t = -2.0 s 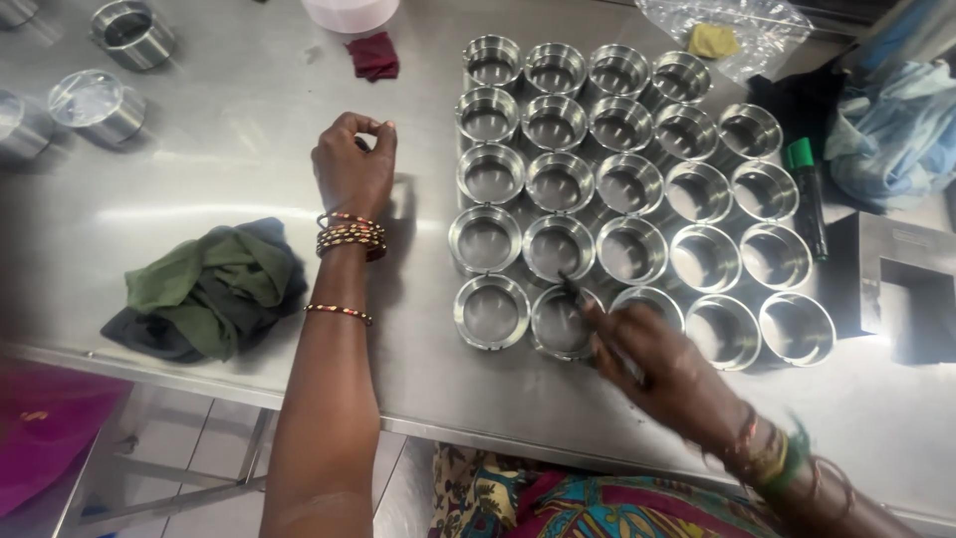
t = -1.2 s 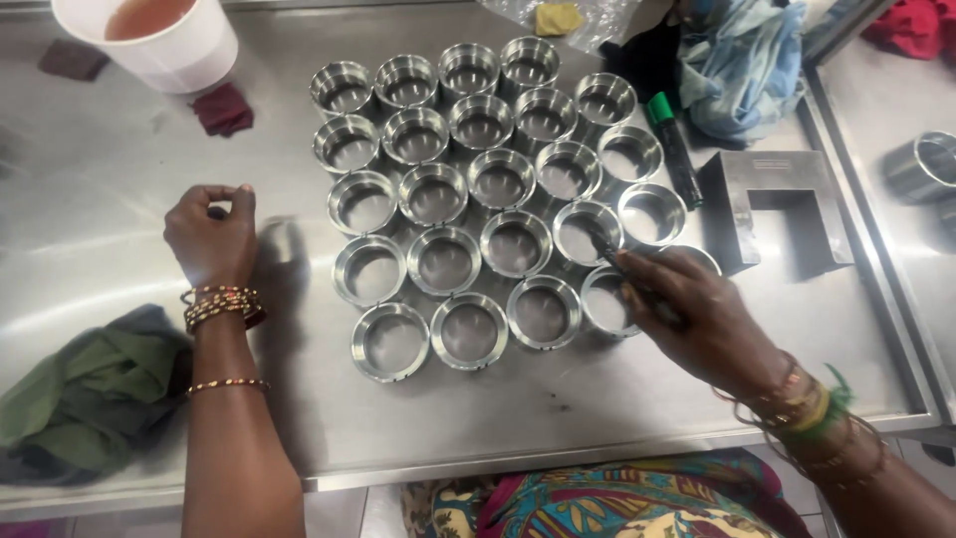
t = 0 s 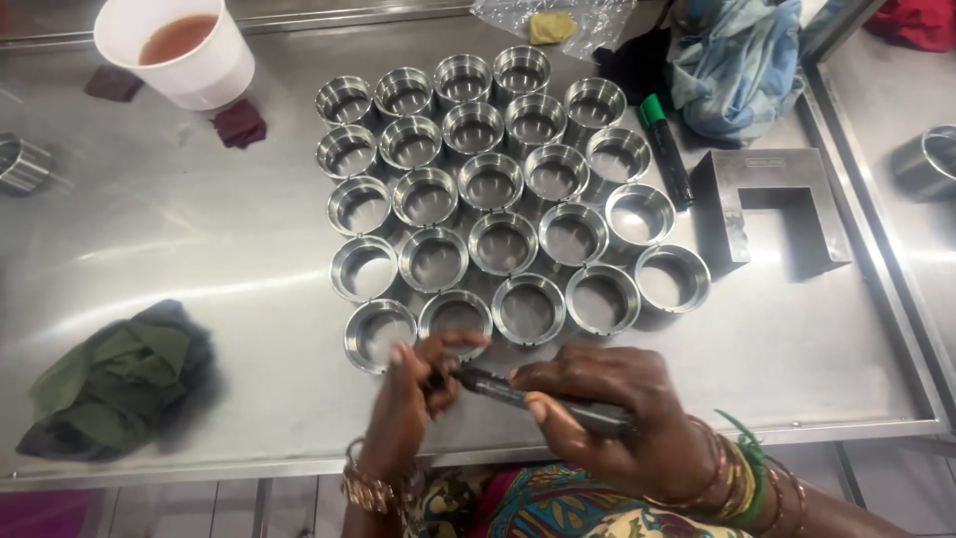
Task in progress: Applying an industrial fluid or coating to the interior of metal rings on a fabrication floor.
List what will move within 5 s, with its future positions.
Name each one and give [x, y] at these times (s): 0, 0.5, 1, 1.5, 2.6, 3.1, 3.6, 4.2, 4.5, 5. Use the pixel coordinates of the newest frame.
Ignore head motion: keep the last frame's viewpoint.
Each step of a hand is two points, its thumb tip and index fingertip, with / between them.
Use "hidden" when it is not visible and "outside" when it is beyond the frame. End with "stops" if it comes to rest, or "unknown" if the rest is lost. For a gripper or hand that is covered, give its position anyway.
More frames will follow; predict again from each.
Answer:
black marker pen: [545, 403] [543, 470] [500, 518] [585, 400] hidden hidden [564, 377] stops
small maroon cloth: [239, 124] [239, 124] [239, 124] [239, 124] [164, 3] [195, 49] [286, 63] [307, 258] [318, 356] [436, 184]
crumpled green rag: [119, 381] [119, 381] [119, 381] [119, 381] [121, 453] [120, 454] [65, 448] stops
shiny steel ring: [379, 335] [379, 335] [379, 335] [379, 335] [379, 335] [379, 335] [341, 360] [281, 336] [298, 330] [19, 295]
left hand: [379, 338]/[470, 342] [480, 411]/[502, 400] [535, 524]/[516, 464] [367, 386]/[330, 356] [208, 429]/[185, 451] [207, 435]/[189, 462] [373, 411]/[311, 345] [288, 379]/[264, 318] [294, 334]/[266, 318] [289, 310]/[251, 277]
right hand: [536, 405]/[526, 390] [529, 489]/[505, 454] outside/[512, 520] [609, 410]/[594, 380] outside [175, 26]/[174, 19] [285, 48]/[290, 38] [317, 300]/[297, 308] [291, 294]/[278, 306] [428, 167]/[417, 168]

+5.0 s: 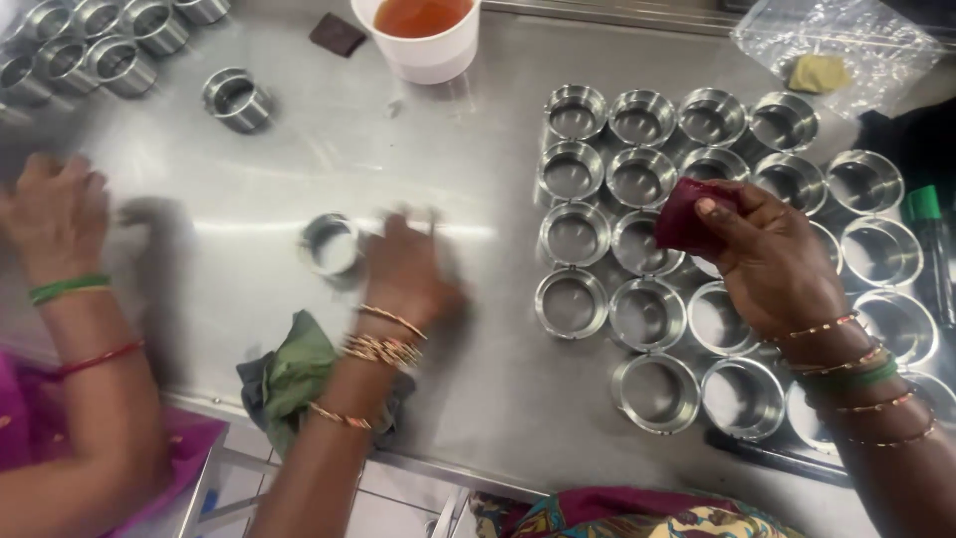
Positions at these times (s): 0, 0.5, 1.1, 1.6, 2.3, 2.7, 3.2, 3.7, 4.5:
small maroon cloth: [690, 217] [672, 229] [651, 244] [629, 227] [628, 227] [670, 197] [528, 286] [690, 181] [672, 207]
shiny steel ring: [571, 302] [541, 312] [435, 246] [318, 148] stops
shiny steel ring: [575, 235] [575, 235] [575, 235] [548, 245] [478, 238] [415, 149] stops
shiny steel ring: [572, 170] [572, 170] [572, 170] [572, 170] [572, 170] [581, 175] [538, 271] [357, 195] [357, 195]
shiny steel ring: [574, 112] [574, 112] [574, 112] [574, 112] [574, 112] [574, 112] [574, 112] [574, 112] [587, 187]
left hand: [480, 298]/[449, 255] [535, 352]/[542, 294] [469, 270]/[439, 209] [580, 284]/[532, 219] [510, 264]/[482, 199] [605, 212]/[553, 145] [526, 261]/[496, 252] [515, 222]/[478, 175] [599, 226]/[584, 152]
right hand: [706, 203]/[681, 198] [566, 281]/[541, 278] [672, 224]/[646, 208] [646, 220]/[623, 199] [648, 213]/[620, 201] [684, 186]/[668, 164] [568, 245]/[530, 236] [715, 178]/[686, 160] [682, 193]/[658, 177]

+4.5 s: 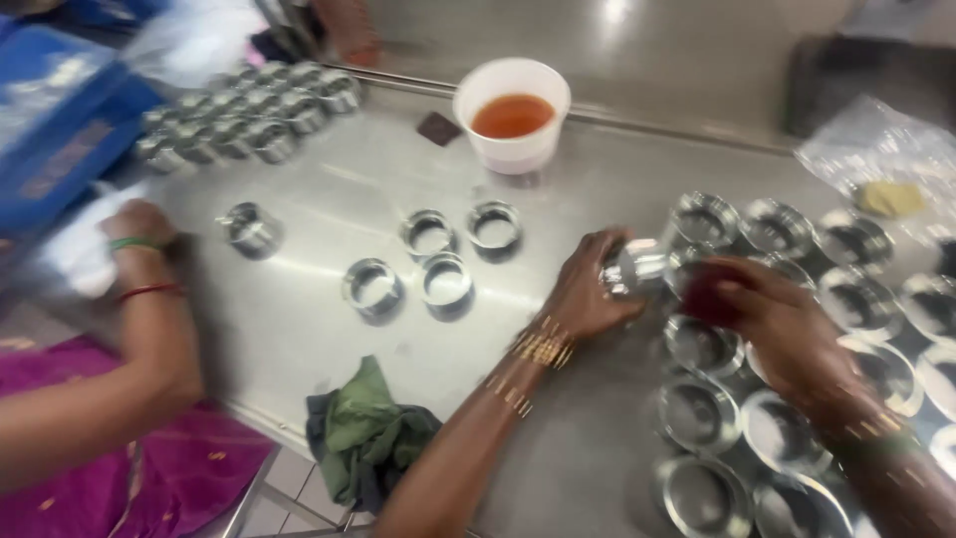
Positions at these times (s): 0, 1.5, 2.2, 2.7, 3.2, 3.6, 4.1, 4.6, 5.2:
small maroon cloth: [714, 294] [808, 283] [726, 275] [762, 281] [798, 287] [726, 288] [759, 285] [800, 282] [757, 344]
shiny steel ring: [493, 227] [403, 185] [379, 184] stops
shiny steel ring: [632, 266] [464, 190] [439, 180] stops
shiny steel ring: [690, 273] [690, 273] [666, 268] [635, 332] [478, 219] stops
shiny steel ring: [704, 221] [704, 221] [704, 221] [704, 221] [704, 221] [685, 262] [633, 333] [447, 277] [447, 277]
shiny steel ring: [702, 341] [702, 341] [702, 341] [702, 341] [702, 341] [702, 341] [702, 341] [700, 333] [656, 346]
left hand: [641, 303]/[632, 234] [497, 216]/[467, 168] [662, 298]/[679, 238] [653, 361]/[626, 299] [674, 235]/[663, 161] [689, 292]/[696, 230] [652, 348]/[613, 296] [699, 356]/[666, 281] [636, 324]/[609, 322]
right hand: [726, 282]/[702, 264] [820, 267]/[801, 245] [737, 271]/[716, 243] [647, 326]/[620, 295] [805, 281]/[786, 262] [739, 276]/[714, 258] [659, 303]/[621, 302] [829, 266]/[801, 246] [671, 314]/[636, 298]

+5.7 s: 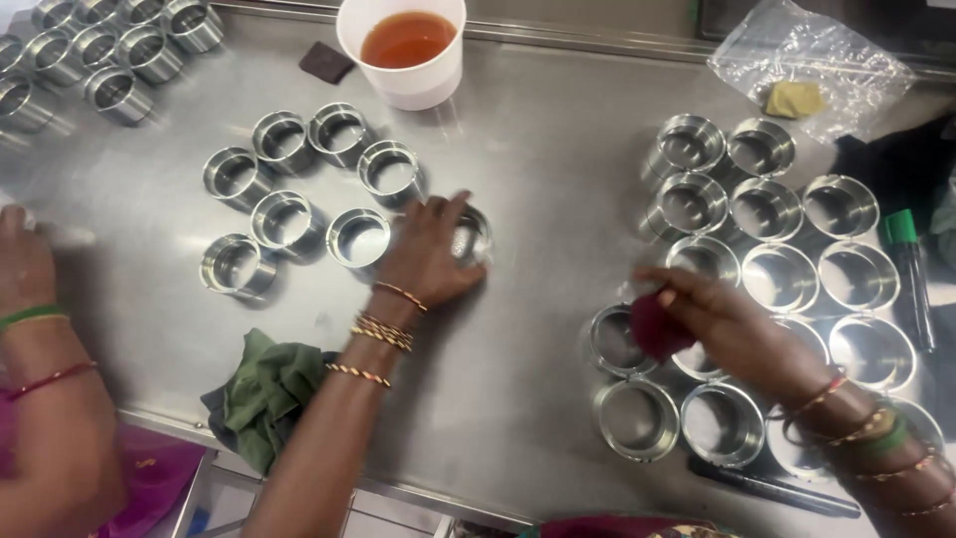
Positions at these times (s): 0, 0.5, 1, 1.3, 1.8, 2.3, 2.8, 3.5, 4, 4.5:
small maroon cloth: [659, 324] [559, 308] [663, 272] [559, 333] [632, 296] [551, 305] [604, 268] [674, 220] [605, 275] [596, 280]
shiny steel ring: [390, 172] [337, 123] stops
shiny steel ring: [361, 239] [323, 199] [332, 204] stops
shiny steel ring: [463, 239] [393, 148] [382, 151] stops
shiny steel ring: [621, 339] [587, 334] [588, 312] [571, 323] [532, 314] [306, 268] stops
shiny steel ring: [702, 265] [702, 265] [702, 265] [702, 265] [702, 265] [539, 334] [528, 329] [410, 262] [374, 251] [374, 251]
shiny steel ring: [692, 203] [692, 203] [692, 203] [692, 203] [692, 203] [692, 203] [692, 203] [693, 217] [541, 304] [567, 321]
left hand: [490, 264]/[464, 193] [435, 186]/[396, 124] [605, 359]/[574, 270] [584, 349]/[553, 303] [558, 334]/[525, 273] [554, 342]/[513, 264] [538, 339]/[520, 308] [480, 279]/[447, 217] [571, 337]/[530, 269] [581, 318]/[546, 281]
right hand: [663, 289]/[640, 268] [571, 285]/[549, 276] [666, 260]/[646, 245] [596, 285]/[562, 284] [647, 285]/[626, 260] [568, 280]/[549, 265] [551, 291]/[519, 294] [689, 192]/[662, 180] [607, 258]/[589, 252] [582, 280]/[551, 275]

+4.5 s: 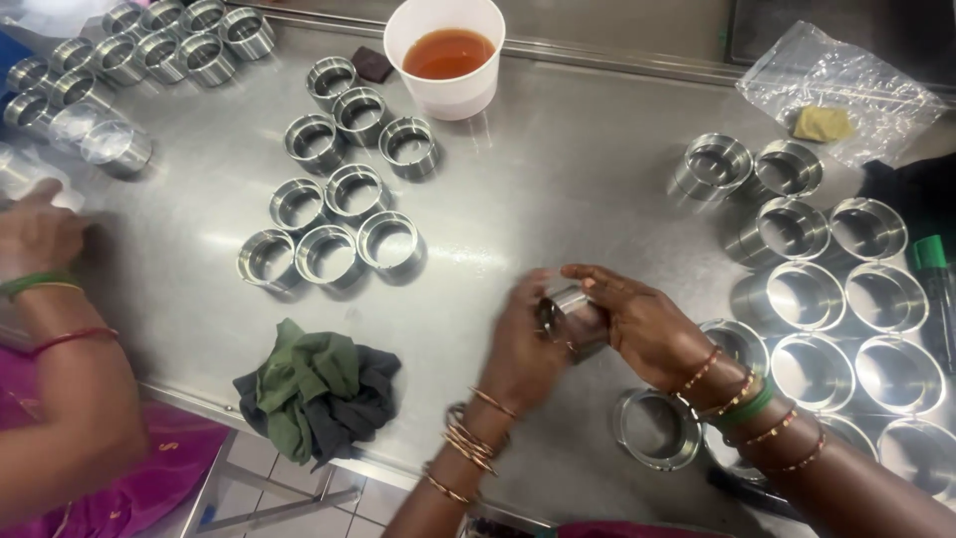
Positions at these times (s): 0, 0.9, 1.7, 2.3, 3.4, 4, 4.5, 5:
small maroon cloth: [603, 281] [587, 288] [614, 283] [634, 279] [615, 263] [618, 277] [576, 319] [573, 254]
shiny steel ring: [574, 318] [410, 184] stops
shiny steel ring: [715, 163] [563, 301] [578, 309] [466, 210] stops
shiny steel ring: [792, 229] [792, 229] [792, 229] [658, 273] [509, 310] [386, 310] stops
shiny steel ring: [787, 169] [787, 169] [787, 169] [787, 169] [787, 169] [605, 268] [551, 315] [536, 314]
left hand: [587, 316]/[554, 280] [587, 344]/[552, 250] [615, 327]/[581, 278] [593, 302]/[550, 214] [540, 333]/[503, 274] [594, 346]/[550, 255] [553, 357]/[551, 289] [567, 318]/[539, 283]
right hand: [590, 278]/[560, 274] [599, 276]/[575, 250] [612, 292]/[586, 283] [651, 252]/[635, 230] [655, 248]/[631, 218] [636, 251]/[616, 223] [575, 284]/[549, 288] [577, 298]/[563, 265]

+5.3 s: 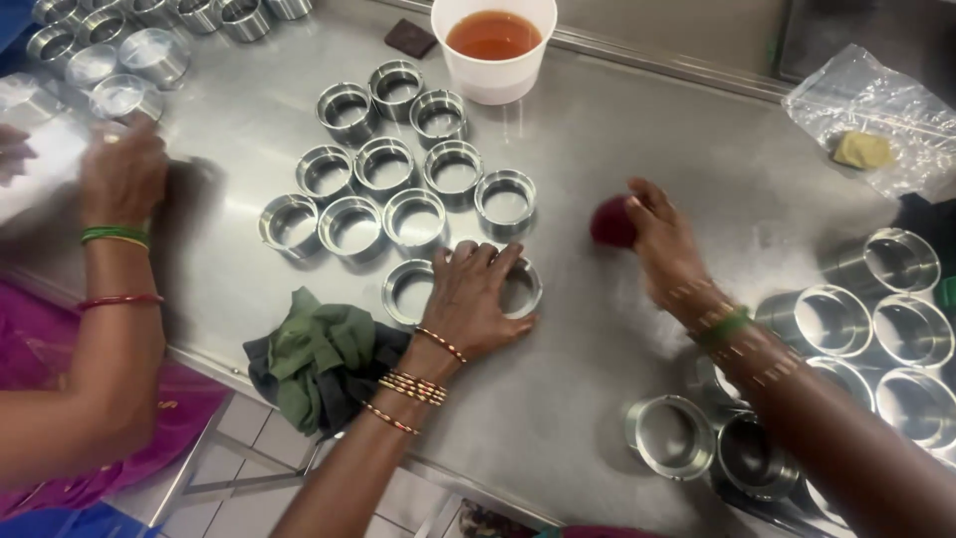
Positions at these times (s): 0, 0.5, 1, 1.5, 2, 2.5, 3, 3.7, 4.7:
small maroon cloth: [612, 223] [482, 131] [486, 134] outside [853, 481] [780, 440] [722, 407] [873, 423] [920, 425]
shiny steel ring: [414, 218] [386, 194] [343, 185] hidden hidden hidden [380, 182] stops
shiny steel ring: [505, 200] [471, 176] [433, 152] stops
shiny steel ring: [411, 290] [359, 252] [327, 253] hidden hidden hidden [372, 259] stops
shiny steel ring: [512, 287] [443, 230] [408, 215] [409, 207] stops
shiny steel ring: [671, 436] [671, 436] [671, 436] [671, 436] [662, 436] [653, 435] [620, 370] [483, 242] [483, 242]
shiny steel ring: [727, 378] [727, 378] [727, 378] [727, 378] [727, 378] [727, 378] [727, 378] [736, 375] [503, 327]
left hand: [537, 315]/[515, 244] [477, 257]/[452, 204] [440, 233]/[388, 195] [530, 293]/[506, 234] unknown
right hand: [631, 202]/[626, 184] [492, 129]/[496, 100] [498, 134]/[484, 137] outside [871, 475]/[849, 442] [658, 435]/[648, 393] [758, 402]/[732, 362] [921, 415]/[893, 388] outside/[931, 384]

